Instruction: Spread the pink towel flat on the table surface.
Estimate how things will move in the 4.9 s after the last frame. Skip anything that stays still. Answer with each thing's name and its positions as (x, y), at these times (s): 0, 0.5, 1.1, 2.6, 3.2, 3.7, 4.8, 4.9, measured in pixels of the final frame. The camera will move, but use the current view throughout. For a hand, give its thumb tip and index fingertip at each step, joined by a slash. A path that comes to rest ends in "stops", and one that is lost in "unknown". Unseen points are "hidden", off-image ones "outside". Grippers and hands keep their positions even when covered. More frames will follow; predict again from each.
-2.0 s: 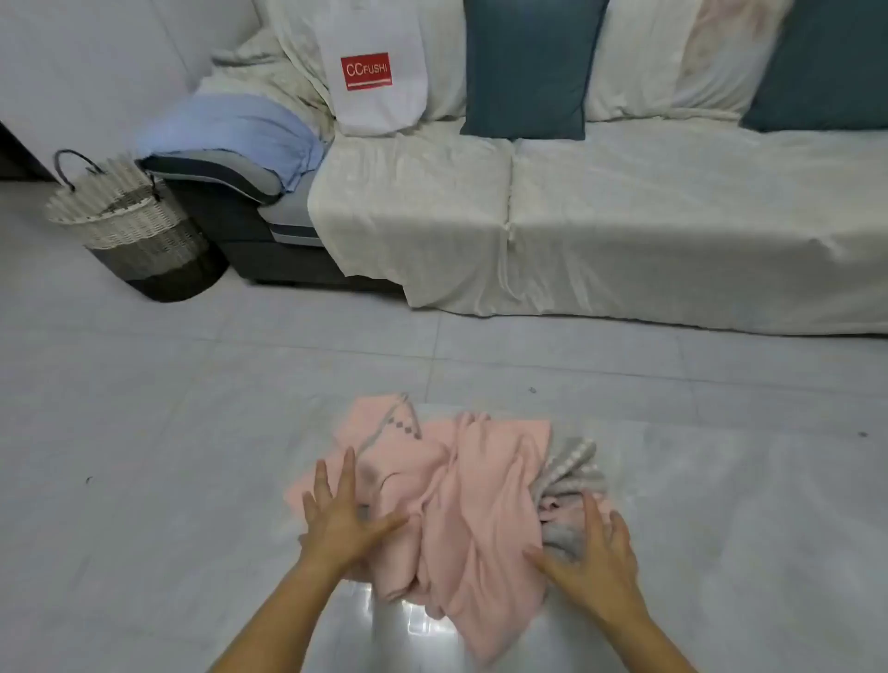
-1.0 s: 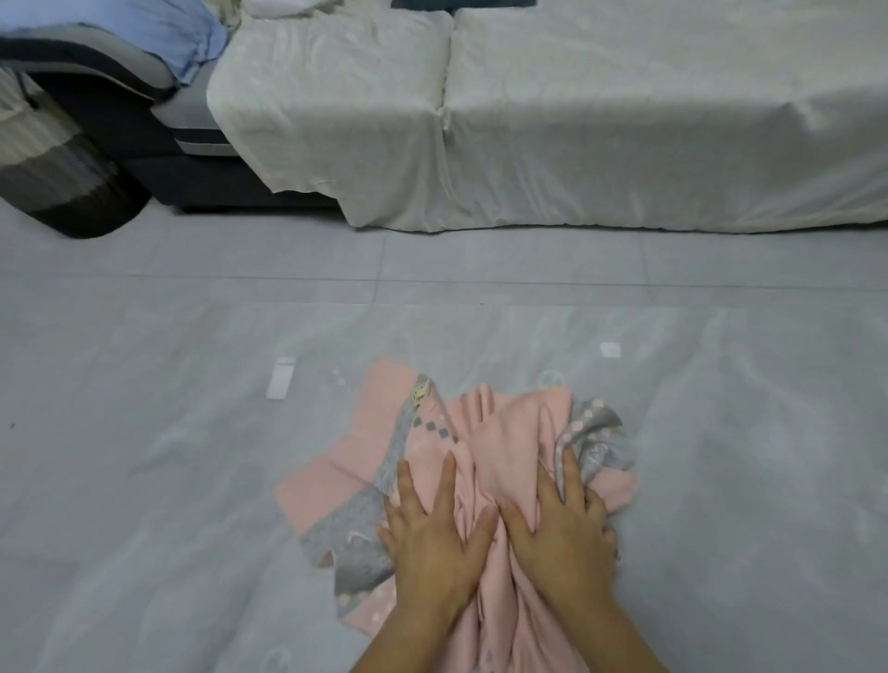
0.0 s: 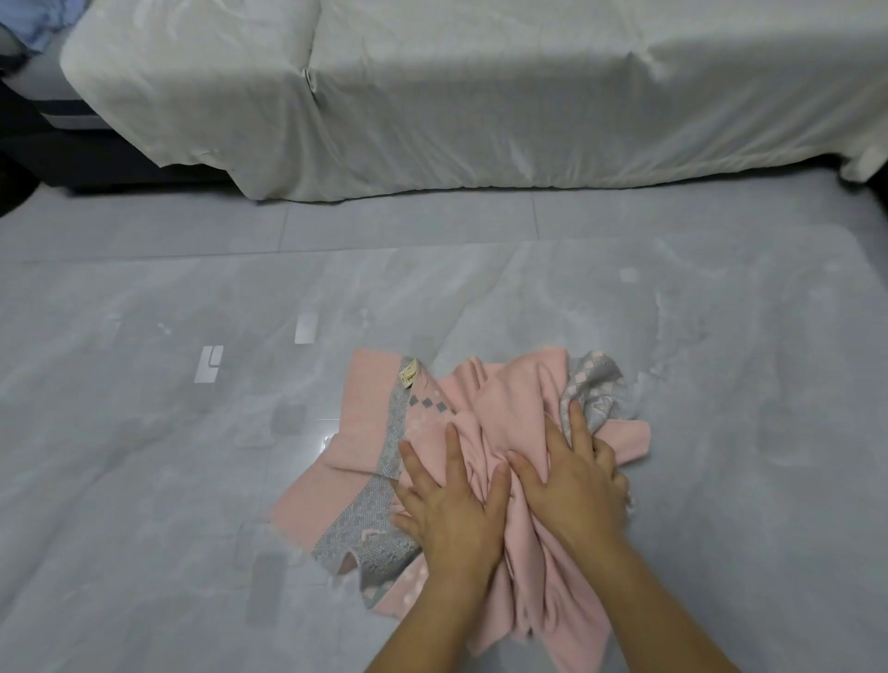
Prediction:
pink towel with grey patterned bands: (497, 479) (465, 483) (457, 470) (104, 464) (156, 476) (165, 483) (242, 468) (251, 464)
left hand: (507, 461)/(451, 424) (381, 467)/(336, 434) (333, 479)/(310, 487) outside (17, 626)/(33, 620) (66, 476)/(70, 458) (214, 375)/(207, 370) (221, 381)/(215, 365)
right hand: (509, 451)/(542, 410) (470, 393)/(498, 343) (384, 378)/(399, 365) (6, 382)/(39, 356) (113, 393)/(144, 387) (182, 392)/(225, 366) (237, 388)/(258, 387) (256, 358)/(277, 358)

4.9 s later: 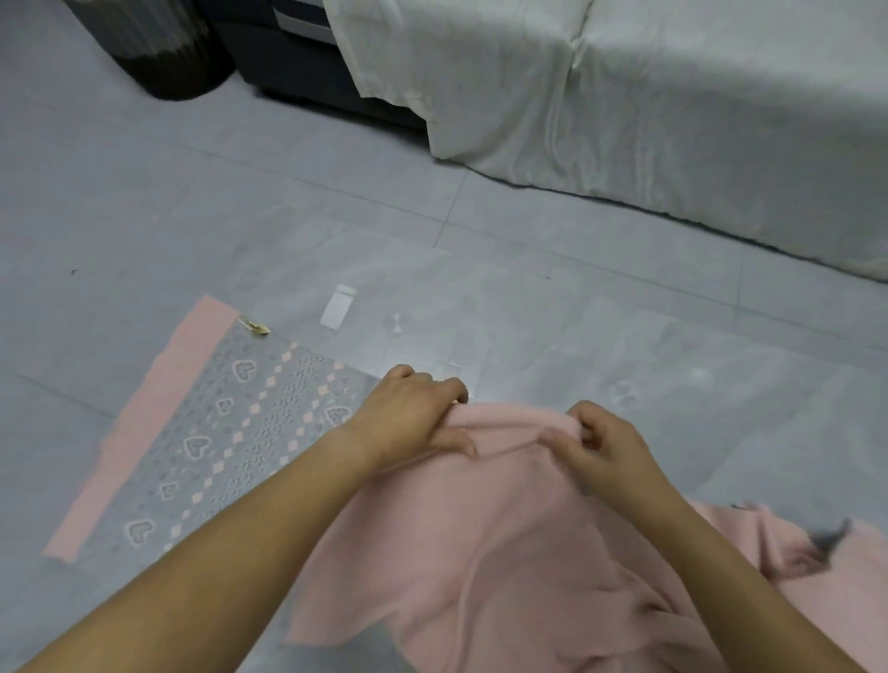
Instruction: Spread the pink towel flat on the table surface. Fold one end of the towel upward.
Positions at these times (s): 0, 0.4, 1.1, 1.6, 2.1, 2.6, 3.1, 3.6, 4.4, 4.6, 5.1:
pink towel with grey patterned bands: (499, 548) (513, 562) (484, 545) (489, 556) (500, 564) (515, 596) (579, 572) (595, 608) (635, 634) (637, 636) (662, 666)
left hand: (480, 433)/(459, 398) (478, 412)/(465, 380) (454, 644)/(392, 621) (454, 671)/(386, 663) outside (562, 672)/(483, 623) outside outside outside outside outside
right hand: (541, 433)/(572, 447) (579, 438)/(605, 437) (523, 460)/(520, 398) (528, 435)/(554, 430) (539, 453)/(551, 410) (540, 573)/(502, 498) outside/(741, 556) (793, 629)/(791, 590) (791, 552)/(832, 558) (799, 558)/(847, 572) (811, 574)/(861, 589)

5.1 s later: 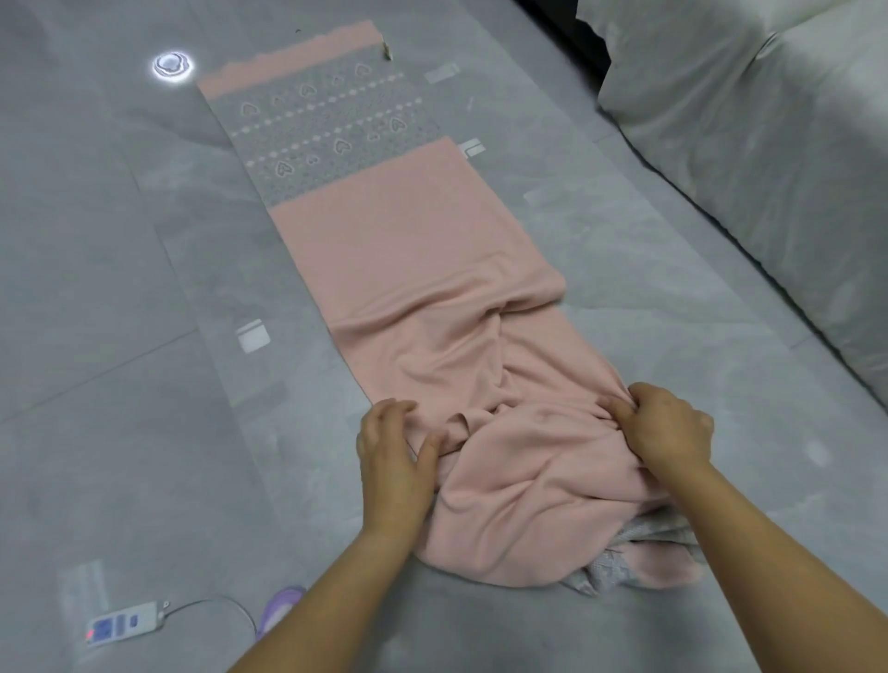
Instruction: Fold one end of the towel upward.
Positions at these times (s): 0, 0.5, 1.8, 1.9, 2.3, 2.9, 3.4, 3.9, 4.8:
pink towel with grey patterned bands: (465, 340) (470, 337) (521, 387) (537, 392) (580, 385) (627, 559) (635, 602) (730, 672) outside
left hand: (436, 427)/(418, 404) (446, 406)/(412, 360) (743, 564)/(734, 537) (764, 554)/(751, 537) (720, 522)/(717, 512) (780, 542)/(805, 541) (753, 645)/(752, 636) outside outside
right hand: (607, 389)/(635, 420) (609, 373)/(635, 401) (674, 569)/(688, 582) (683, 561)/(696, 580) (712, 605)/(715, 621) outside outside outside outside

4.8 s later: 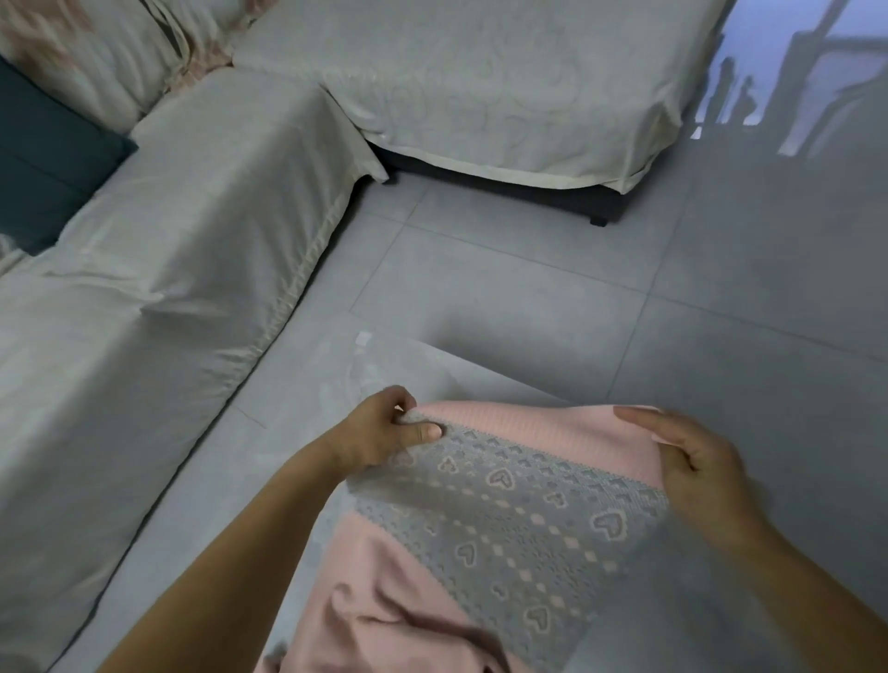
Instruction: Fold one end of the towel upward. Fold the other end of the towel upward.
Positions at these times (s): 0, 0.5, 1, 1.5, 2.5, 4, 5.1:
pink towel with grey patterned bands: (437, 590) (476, 550) (533, 438) (551, 360) (443, 633) (422, 670) (424, 665)
left hand: (439, 429)/(418, 421) (428, 382)/(414, 372) (483, 246)/(470, 238) (517, 146)/(504, 136) (365, 487)/(353, 466) (351, 654)/(322, 568) (347, 558)/(315, 495)
right hand: (667, 445)/(612, 406) (730, 418)/(681, 361) (779, 275)/(735, 212) (812, 141)/(779, 85) (620, 520)/(604, 487) outside outside/(538, 641)

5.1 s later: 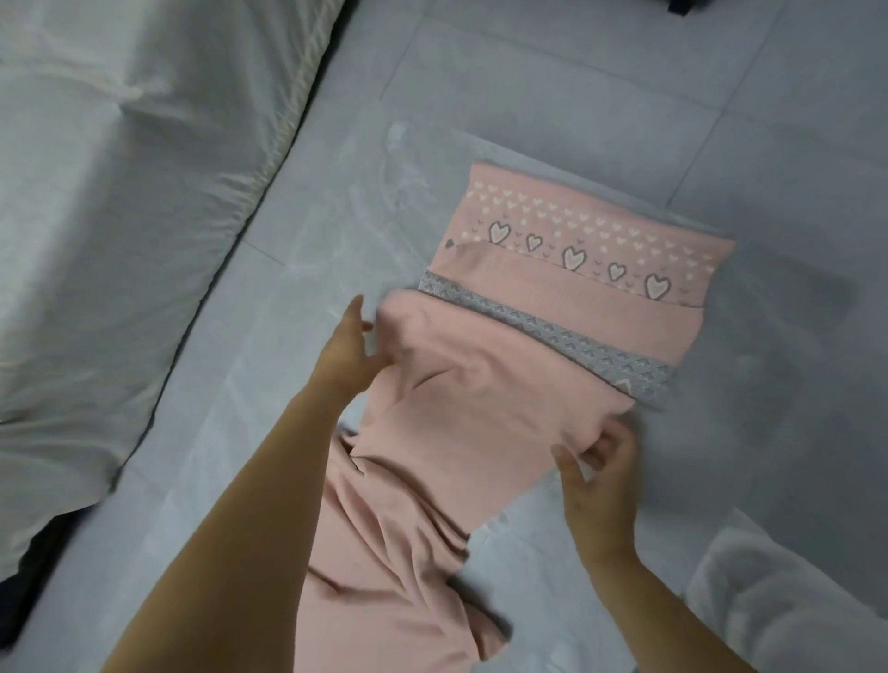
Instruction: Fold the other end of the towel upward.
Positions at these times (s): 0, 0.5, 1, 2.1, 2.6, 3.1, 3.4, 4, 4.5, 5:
pink towel with grey patterned bands: (479, 437) (454, 444) (453, 458) (446, 475) (453, 471) (452, 469) (430, 484) (450, 470) (441, 499) (431, 523)
left hand: (398, 353)/(360, 297) (370, 374)/(363, 376) (351, 321)/(335, 298) (361, 397)/(379, 388) (388, 361)/(366, 320) (422, 410)/(385, 380) (545, 358)/(491, 356) (664, 311)/(644, 321) (708, 282)/(652, 328) (591, 362)/(598, 356)
right hand: (555, 445)/(590, 420) (502, 479)/(503, 492) (605, 438)/(604, 430) (537, 501)/(510, 480) (574, 448)/(588, 419) (509, 388)/(501, 365) (452, 263)/(432, 243) (444, 263)/(434, 284) (461, 278)/(439, 291) (461, 224)/(437, 245)

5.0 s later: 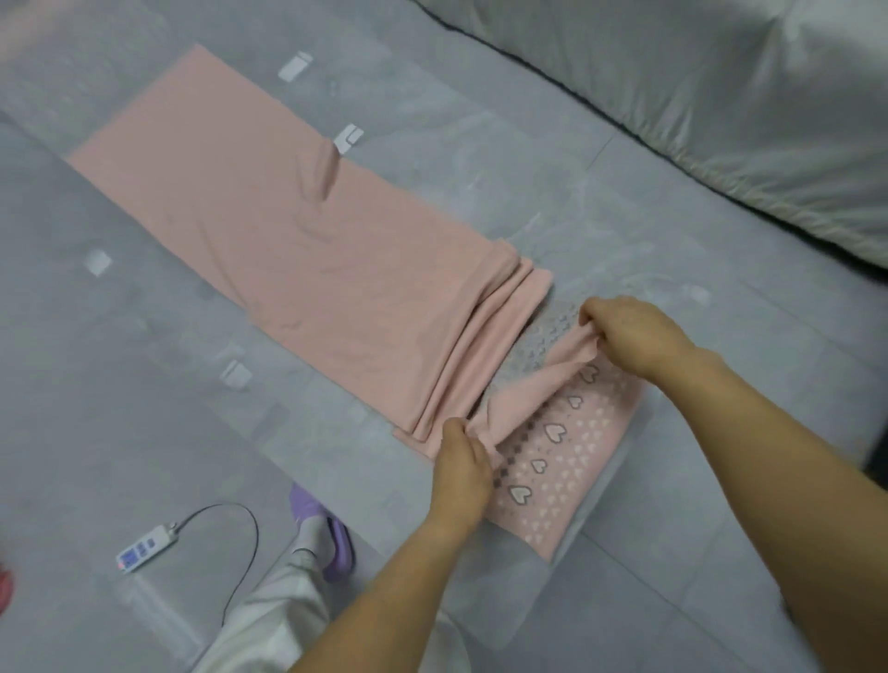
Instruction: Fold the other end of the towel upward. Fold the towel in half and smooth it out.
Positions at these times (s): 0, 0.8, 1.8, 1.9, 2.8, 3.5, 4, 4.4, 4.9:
pink towel with grey patterned bands: (361, 284) (250, 276) outside hidden hidden outside outside outside (32, 57)
left hand: (472, 426)/(475, 433) (386, 495)/(395, 538) unknown
right hand: (601, 340)/(585, 318) outside unknown

